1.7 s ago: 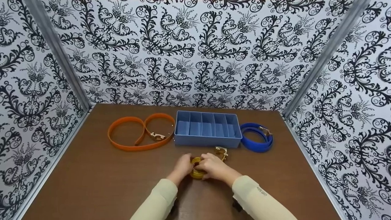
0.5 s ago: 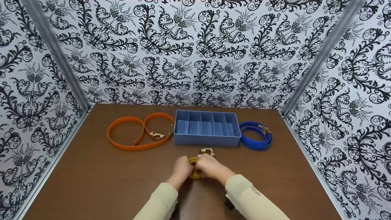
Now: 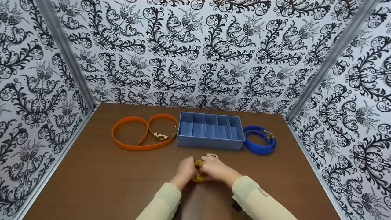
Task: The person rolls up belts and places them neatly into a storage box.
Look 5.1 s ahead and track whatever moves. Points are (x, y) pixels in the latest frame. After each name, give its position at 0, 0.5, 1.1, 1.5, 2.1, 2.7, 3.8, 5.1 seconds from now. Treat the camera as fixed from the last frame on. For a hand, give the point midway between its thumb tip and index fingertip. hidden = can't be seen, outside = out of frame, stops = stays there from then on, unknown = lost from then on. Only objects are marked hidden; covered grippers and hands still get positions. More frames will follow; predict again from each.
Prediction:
yellow belt: (199, 171) (199, 171) (197, 169) (199, 171) (198, 171) (198, 169) (198, 168) (195, 155)
left hand: (195, 169) (196, 168) (195, 165) (196, 166) (197, 166) (198, 165) (197, 172) (190, 162)
right hand: (205, 179) (202, 171) (204, 176) (202, 174) (203, 173) (203, 176) (204, 178) (217, 149)

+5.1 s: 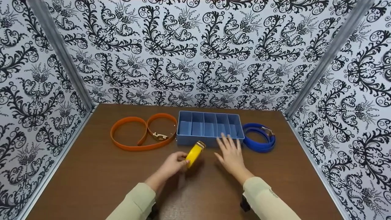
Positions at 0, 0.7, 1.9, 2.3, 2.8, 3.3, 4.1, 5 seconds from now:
yellow belt: (195, 154) (186, 126) stops
left hand: (190, 161) (184, 134) (185, 129) (187, 130) (187, 132) (188, 130) (186, 128) (185, 126)

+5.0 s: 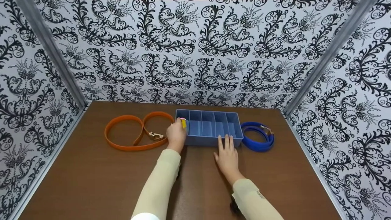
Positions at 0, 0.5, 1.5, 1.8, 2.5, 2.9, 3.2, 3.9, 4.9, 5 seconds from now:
blue belt: (257, 137) (257, 137) (257, 137) (257, 137) (257, 137) (257, 137) (258, 139) (257, 148) (240, 162) (237, 162)
left hand: (183, 126) (183, 127) (172, 138) (172, 142) (190, 156) (200, 165) (203, 169) (204, 173) (191, 176) (190, 176)
right hand: (218, 146) (218, 146) (219, 147) (228, 147) (250, 147) (256, 148) (256, 151) (253, 162) (233, 177) (230, 177)

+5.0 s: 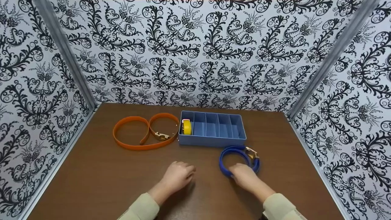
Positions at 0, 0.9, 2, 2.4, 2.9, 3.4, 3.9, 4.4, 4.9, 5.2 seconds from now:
blue belt: (239, 161) (202, 160) (202, 162) (203, 162) (200, 164) (195, 170) (191, 172) (195, 174) (198, 175) (207, 173)
left hand: (194, 174) (185, 172) (190, 175) (193, 178) (190, 177) (180, 173) (173, 172) (178, 174) (187, 175) (197, 175)
right hand: (233, 177) (198, 177) (214, 175) (219, 174) (231, 171) (240, 170) (250, 171) (259, 171) (246, 170) (230, 174)

